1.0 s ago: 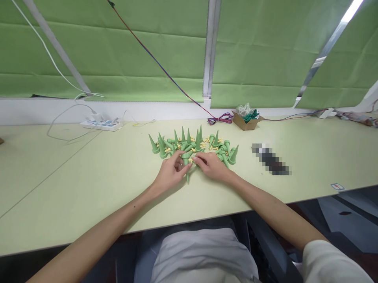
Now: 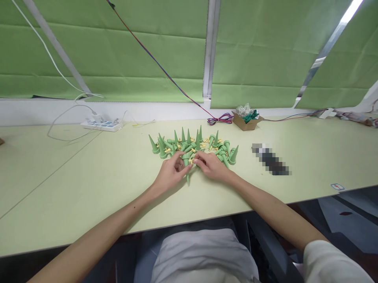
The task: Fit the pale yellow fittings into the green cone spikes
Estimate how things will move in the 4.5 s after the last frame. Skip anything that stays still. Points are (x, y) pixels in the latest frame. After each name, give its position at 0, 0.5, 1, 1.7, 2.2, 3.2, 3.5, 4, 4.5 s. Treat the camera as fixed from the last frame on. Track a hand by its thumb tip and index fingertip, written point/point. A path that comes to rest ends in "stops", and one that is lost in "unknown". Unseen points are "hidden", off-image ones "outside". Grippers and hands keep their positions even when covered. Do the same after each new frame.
green cone spike: (187, 168) (187, 168) (196, 165) (199, 163) stops
left hand: (192, 164)/(188, 156) (192, 165)/(188, 156) (190, 166)/(192, 155) (189, 167)/(183, 173) (188, 166)/(184, 172) (194, 172)/(183, 181) stops
right hand: (195, 160)/(196, 164) (194, 159)/(198, 166) (198, 151)/(205, 161) (196, 154)/(201, 162) (196, 155)/(199, 162) (206, 144)/(205, 148) (204, 145)/(204, 146) (206, 146)/(203, 144) (209, 132)/(205, 129)

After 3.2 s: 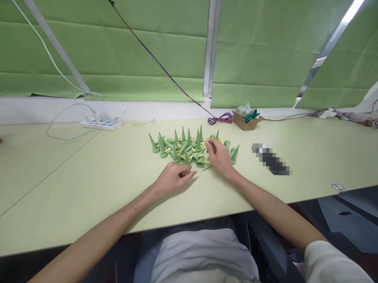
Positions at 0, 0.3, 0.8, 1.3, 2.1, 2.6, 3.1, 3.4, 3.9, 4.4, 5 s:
left hand: (195, 171)/(183, 181) (195, 172)/(183, 181) (195, 172)/(182, 181) (194, 173)/(182, 181) (194, 174)/(182, 182) (194, 174)/(193, 178) (195, 178)/(196, 178) (197, 176)/(204, 169) (199, 176)/(201, 170) (196, 177)/(200, 167) (193, 174)/(194, 168)
right hand: (207, 143)/(205, 147) (205, 145)/(205, 146) (206, 145)/(204, 144) (210, 131)/(205, 128) unknown

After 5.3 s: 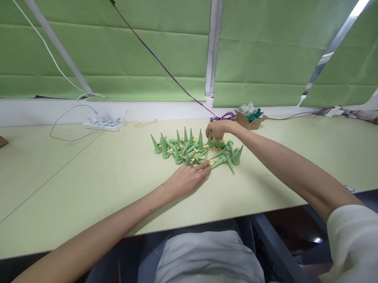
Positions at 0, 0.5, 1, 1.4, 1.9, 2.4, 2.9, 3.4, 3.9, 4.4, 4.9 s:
left hand: (205, 175)/(209, 169) (206, 173)/(202, 172) (212, 172)/(209, 170) (214, 173)/(210, 173) (212, 175)/(209, 178) (213, 176)/(209, 181) (213, 177)/(209, 182) (212, 176)/(209, 180) (213, 176)/(210, 178) (214, 175)/(210, 171) (211, 174)/(209, 168)
right hand: (209, 141)/(207, 140) (211, 138)/(208, 140) (211, 136)/(210, 135) (221, 134)/(220, 135) (203, 130)/(201, 131) (203, 133)/(201, 131) (211, 150)/(210, 145) (208, 154)/(206, 147) (210, 153)/(210, 149) (217, 157)/(217, 152) (215, 158)/(211, 154)

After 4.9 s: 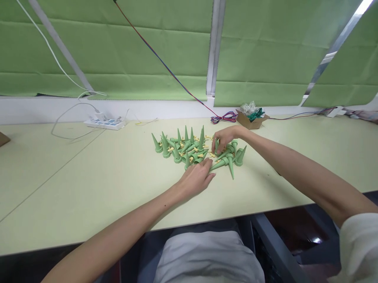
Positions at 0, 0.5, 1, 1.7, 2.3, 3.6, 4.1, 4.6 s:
green cone spike: (217, 146) (216, 140) (209, 141) (209, 137) stops
green cone spike: hidden hidden hidden hidden hidden (213, 171) (211, 164) (206, 160)
left hand: (214, 173)/(212, 168) (214, 174)/(215, 168) (216, 175)/(217, 171) (216, 175)/(217, 170) (218, 174)/(220, 175) (213, 164)/(211, 169) (213, 169)/(207, 174) (207, 161)/(203, 168)
right hand: (218, 157)/(213, 153) (216, 143)/(213, 141) (211, 141)/(208, 140) (218, 136)/(213, 133) (218, 139)/(213, 142) (215, 149)/(216, 154) (214, 153)/(216, 156) (215, 153)/(216, 156)

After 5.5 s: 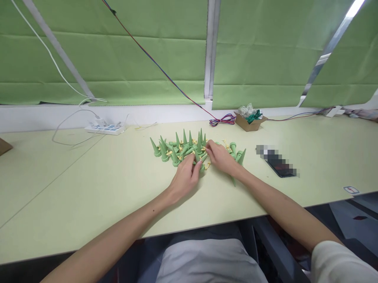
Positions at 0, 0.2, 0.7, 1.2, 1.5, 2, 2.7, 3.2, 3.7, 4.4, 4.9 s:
green cone spike: (198, 160) (196, 159) (194, 155) (193, 155) (193, 156) (194, 158) (195, 158) (198, 158) (200, 157) (205, 164) (206, 163)
pale yellow fitting: (204, 149) (202, 152) (200, 155) (200, 155) (200, 156) (200, 155) (200, 154) (202, 153) (203, 149) (207, 153) (206, 153)
left hand: (200, 161)/(195, 169) (199, 160)/(194, 167) (198, 156)/(192, 163) (198, 156)/(191, 163) (199, 157)/(191, 164) (199, 159)/(197, 162) (199, 158)/(198, 159) (199, 159)/(201, 160) (202, 161)/(200, 153) (201, 157)/(199, 172) (202, 157)/(201, 171)
right hand: (208, 149)/(206, 150) (206, 150)/(204, 154) (205, 150)/(205, 157) (204, 151)/(205, 159) (203, 151)/(205, 159) (203, 151)/(205, 158) (202, 151)/(209, 159) (203, 151)/(212, 160) (204, 148)/(214, 158) stops

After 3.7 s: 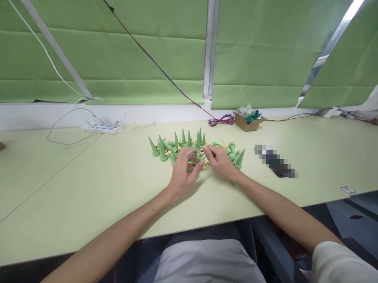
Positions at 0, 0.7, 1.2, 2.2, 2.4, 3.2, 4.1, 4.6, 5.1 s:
green cone spike: (199, 157) (205, 164) (205, 163) (201, 156) (203, 151) (197, 154) (202, 152) (205, 166) (200, 158)
left hand: (201, 161)/(199, 153) (200, 157)/(198, 172) (201, 157)/(200, 171) (202, 162)/(201, 162) (199, 158)/(197, 160) (203, 158)/(200, 165) (200, 158)/(202, 173) (203, 158)/(202, 172) (207, 167)/(201, 170)

